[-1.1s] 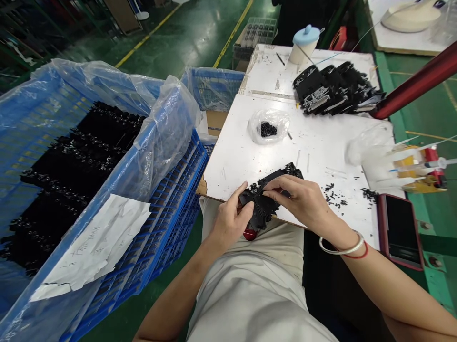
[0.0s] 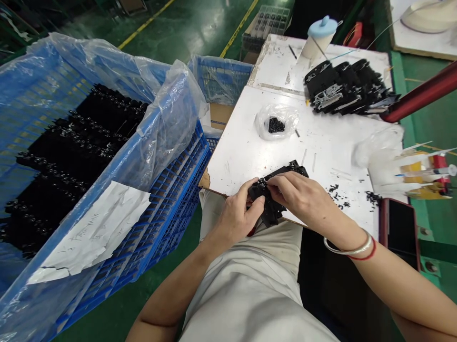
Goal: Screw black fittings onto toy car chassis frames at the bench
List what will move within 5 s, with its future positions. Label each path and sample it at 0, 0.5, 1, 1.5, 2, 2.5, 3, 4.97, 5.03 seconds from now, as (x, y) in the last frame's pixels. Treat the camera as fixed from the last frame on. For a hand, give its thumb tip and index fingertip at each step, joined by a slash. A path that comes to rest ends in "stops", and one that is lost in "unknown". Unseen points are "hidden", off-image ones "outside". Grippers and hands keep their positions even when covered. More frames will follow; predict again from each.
black toy car chassis: (275, 192) (274, 190) (277, 192) (279, 188) (284, 185) (301, 189) (284, 187) (229, 158) (229, 158)
black toy car chassis: hidden hidden hidden hidden hidden hidden hidden (339, 118) (334, 136)
left hand: (261, 198)/(259, 179) (257, 190)/(259, 190) (257, 192)/(261, 186) (258, 193)/(260, 186) (256, 198)/(259, 190) (260, 204)/(262, 196) (253, 206)/(250, 197) (226, 189)/(211, 173) unknown
right hand: (272, 186)/(271, 191) (270, 191)/(267, 198) (270, 194)/(268, 202) (269, 197)/(265, 196) (303, 205)/(301, 202) (313, 205)/(313, 206) (301, 193)/(300, 199) (355, 139)/(341, 132) (350, 162)/(334, 154)

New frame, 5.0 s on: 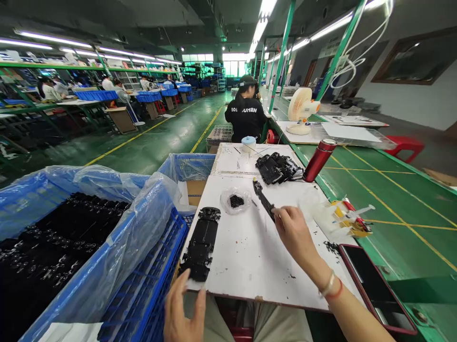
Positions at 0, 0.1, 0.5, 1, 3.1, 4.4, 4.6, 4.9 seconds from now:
black toy car chassis: (265, 201) (266, 214) (263, 270) (256, 284) (257, 259) stops
syringe with blue tip: (359, 212) (359, 212) (359, 212) (359, 212) (279, 332) (279, 326) (280, 323) (287, 316)
right hand: (279, 214)/(270, 210) (283, 232)/(272, 228) (267, 309)/(257, 305) (352, 225)/(354, 223) outside outside outside (298, 333)/(281, 336)

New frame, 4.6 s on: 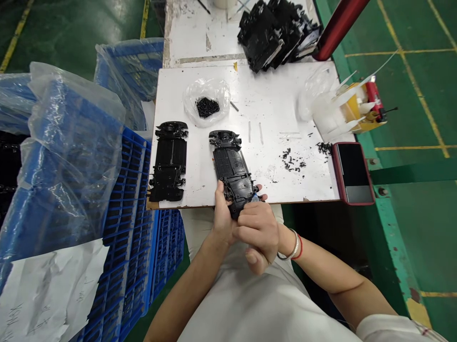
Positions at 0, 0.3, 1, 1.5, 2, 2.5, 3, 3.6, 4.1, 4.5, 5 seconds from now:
black toy car chassis: (232, 173) (232, 172) (242, 174) (248, 168) (246, 167) (246, 166) (246, 167) (246, 166) (247, 168) (249, 174) (236, 175)
syringe with blue tip: (255, 221) (262, 216) (380, 195) (316, 197) (309, 195) (305, 194) (304, 192) (301, 189) (304, 203) (432, 136) (430, 58)
left hand: (223, 183)/(258, 186) (222, 181)/(255, 182) (229, 180)/(248, 179) (244, 177)/(262, 174) (245, 177)/(260, 175) (245, 177)/(260, 175) (245, 177)/(260, 174) (246, 177)/(260, 174) (246, 178)/(263, 176) (244, 180)/(257, 177) (242, 209)/(213, 189)
right hand: (245, 255)/(243, 247) (268, 249)/(249, 243) outside/(366, 201) (366, 176)/(333, 199) (349, 176)/(320, 195) (344, 174)/(314, 193) (341, 172)/(313, 192) (336, 167)/(301, 196) (347, 184)/(312, 220) outside outside/(426, 48)

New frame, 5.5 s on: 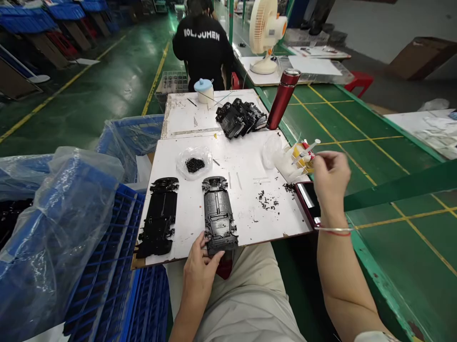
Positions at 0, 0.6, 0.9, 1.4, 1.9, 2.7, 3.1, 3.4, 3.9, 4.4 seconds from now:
black toy car chassis: (218, 215) (216, 207) (216, 208) (214, 210) (214, 210) (217, 208) (218, 205) (223, 207) (243, 214) (243, 222)
small black fitting: hidden hidden hidden (248, 210) (230, 243) (227, 234) (238, 229) (247, 226) (262, 220) (264, 222)
left hand: (219, 249)/(202, 233) (215, 242)/(200, 223) (215, 243)/(201, 224) (211, 250)/(209, 239) (225, 254)/(230, 246) (221, 238)/(224, 236) (220, 231)/(224, 228) (221, 229)/(224, 227) (253, 225)/(255, 224) (257, 222)/(259, 223)
right hand: (314, 159)/(315, 156) (266, 198)/(267, 201) (265, 197)/(267, 201) (252, 211)/(250, 211) (230, 242)/(230, 247) (230, 240)/(228, 234) (224, 237)/(222, 233) (235, 236)/(231, 233) (267, 232)/(264, 227) (271, 234)/(269, 229)

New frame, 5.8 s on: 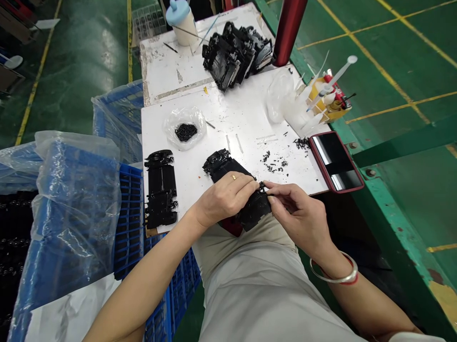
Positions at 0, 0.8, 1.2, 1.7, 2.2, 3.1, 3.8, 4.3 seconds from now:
black toy car chassis: (236, 187) (237, 192) (230, 196) (216, 200) (201, 209) (198, 210) (185, 214) (181, 219)
left hand: (252, 190)/(261, 187) (234, 193)/(235, 182) (236, 222)/(229, 205) (220, 230)/(218, 210) (204, 234)/(203, 218) (185, 225)/(192, 210) (189, 223)/(190, 202) (190, 226)/(187, 204)
right hand: (271, 198)/(268, 194) (272, 201)/(271, 197) (268, 207)/(268, 205) (237, 157)/(236, 157) (172, 138)/(177, 134) (175, 126)/(173, 127) (192, 211)/(190, 214) (190, 216)/(182, 218)

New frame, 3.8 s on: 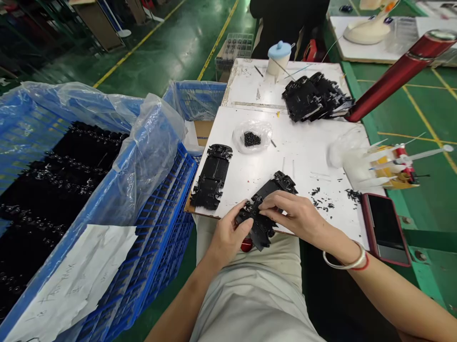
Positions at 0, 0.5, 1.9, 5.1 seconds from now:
black toy car chassis: (212, 177) (212, 177) (212, 177) (209, 153)
black toy car chassis: (266, 208) (265, 210) (273, 214) (291, 221)
left hand: (251, 217)/(249, 200) (254, 220)/(249, 200) (254, 215)/(254, 216) (217, 175)/(212, 173)
right hand: (265, 209)/(260, 210) (262, 212)/(254, 210) (262, 218)/(264, 223) (311, 219)/(313, 234)

